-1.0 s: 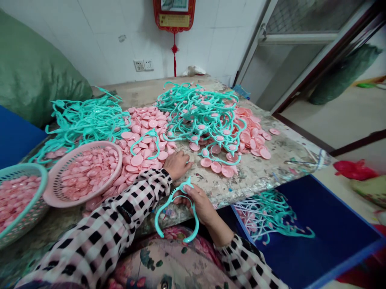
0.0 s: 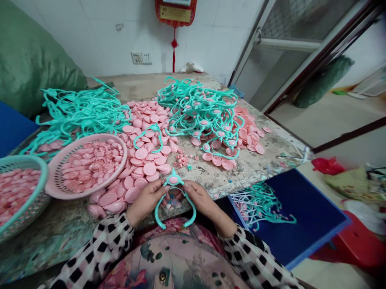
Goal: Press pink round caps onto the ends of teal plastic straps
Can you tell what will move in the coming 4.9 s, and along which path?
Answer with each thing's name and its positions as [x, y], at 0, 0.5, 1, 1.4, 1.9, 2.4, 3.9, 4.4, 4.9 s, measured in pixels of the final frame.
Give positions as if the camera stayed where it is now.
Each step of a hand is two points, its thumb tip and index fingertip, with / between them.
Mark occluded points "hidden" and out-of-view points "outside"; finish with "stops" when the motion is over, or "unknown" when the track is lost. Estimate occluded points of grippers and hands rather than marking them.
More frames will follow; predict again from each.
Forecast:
teal plastic U-shaped strap: [174, 186] [173, 184] [173, 184] [174, 183] [174, 183] [174, 183] [172, 182] [172, 178] [172, 177]
small teal plastic piece: [189, 168] [187, 167] [210, 164] [228, 161] [252, 157] [246, 156] stops
left hand: [173, 188]/[174, 188] [171, 186]/[169, 190] stops
right hand: [184, 184]/[176, 192] [188, 171]/[187, 167] [207, 171]/[207, 171] [249, 157]/[250, 157] [255, 159]/[255, 157] [254, 161]/[254, 158] [187, 197]/[185, 190] [189, 190]/[185, 190] [188, 189]/[185, 189]

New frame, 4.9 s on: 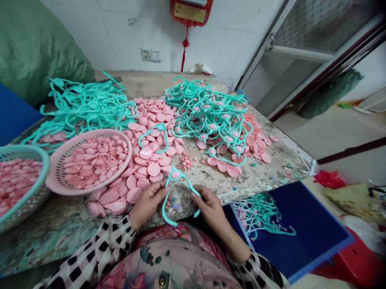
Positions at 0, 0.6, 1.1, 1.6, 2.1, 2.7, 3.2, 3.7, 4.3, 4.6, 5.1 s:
teal plastic U-shaped strap: [176, 180] [176, 180] [172, 186] [171, 188] stops

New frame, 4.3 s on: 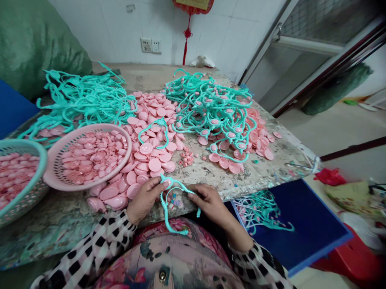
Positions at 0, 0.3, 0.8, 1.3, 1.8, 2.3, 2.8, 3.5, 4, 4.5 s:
teal plastic U-shaped strap: [169, 184] [169, 184] [169, 184] [169, 184] [169, 184] [168, 183] [168, 182] [166, 175] [162, 180] [179, 214]
left hand: [170, 184]/[170, 187] [170, 184]/[170, 187] [169, 184]/[169, 187] [169, 185]/[169, 188] [170, 185]/[168, 188] [169, 182]/[171, 185] [165, 180]/[170, 183] [168, 173]/[168, 174] [159, 181]/[161, 176] [172, 205]/[183, 194]
right hand: [189, 195]/[184, 191] [188, 194]/[185, 192] [188, 193]/[184, 190] [188, 193]/[184, 190] [187, 193]/[185, 192] [179, 187]/[180, 190] [196, 189]/[195, 201] [206, 178]/[198, 182] [194, 193]/[184, 194] [199, 196]/[200, 205]

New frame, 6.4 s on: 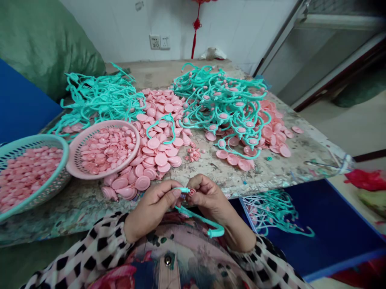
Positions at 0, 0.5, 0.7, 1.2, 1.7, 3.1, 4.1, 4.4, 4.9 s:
teal plastic U-shaped strap: [188, 213] [190, 218] [191, 221] [197, 223] [196, 220] [204, 213] [206, 198] [203, 197] [205, 204]
small pink round cap: [192, 192] [197, 198] [199, 200] [200, 205] [198, 204] [209, 213] [211, 197] [211, 198] [209, 203]
left hand: [180, 190]/[184, 197] [186, 199]/[189, 205] [188, 201]/[194, 206] [195, 204]/[193, 215] [195, 203]/[194, 214] [203, 202]/[199, 217] [207, 196]/[200, 210] [204, 197]/[205, 204] [204, 202]/[200, 215]
right hand: [191, 196]/[193, 192] [190, 206]/[198, 201] [190, 207]/[198, 204] [193, 210]/[199, 210] [197, 210]/[193, 200] [206, 218]/[207, 221] [209, 202]/[207, 207] [211, 201]/[206, 199] [209, 206]/[207, 214]

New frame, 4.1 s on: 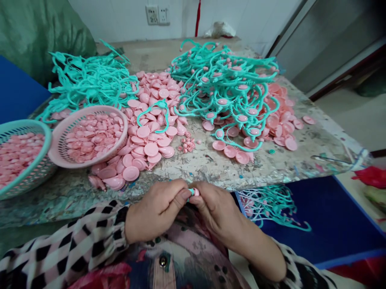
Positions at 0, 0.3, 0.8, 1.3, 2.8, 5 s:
teal plastic U-shaped strap: [191, 193] [187, 191] [189, 199] [183, 197] [181, 207] hidden
left hand: [190, 190]/[183, 205] [186, 191]/[188, 199] [187, 197]/[183, 210] [185, 182]/[179, 198] [184, 188]/[182, 200] unknown
right hand: [192, 197]/[192, 202] [195, 196]/[191, 194] [191, 202]/[191, 209] [187, 193]/[184, 189] [187, 187]/[193, 209] [167, 138]/[165, 140]

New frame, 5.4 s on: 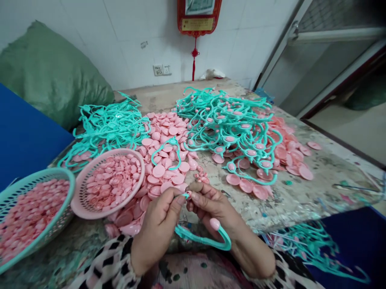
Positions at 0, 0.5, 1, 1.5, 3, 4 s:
teal plastic U-shaped strap: [192, 236] [193, 247] [195, 259] [197, 265] outside [207, 287]
small pink round cap: [215, 224] [216, 239] [220, 246] [221, 261] outside [238, 270]
small pink round cap: [189, 195] [190, 199] [195, 209] [196, 215] [213, 229] [206, 216]
left hand: [183, 196]/[185, 207] [184, 201]/[190, 205] [186, 208]/[194, 216] [188, 217]/[188, 231] [202, 231]/[203, 242] [198, 214]/[194, 235]
right hand: [191, 195]/[188, 194] [190, 201]/[189, 199] [192, 218]/[188, 211] [195, 223]/[195, 225] [213, 242]/[206, 237] [201, 223]/[199, 219]

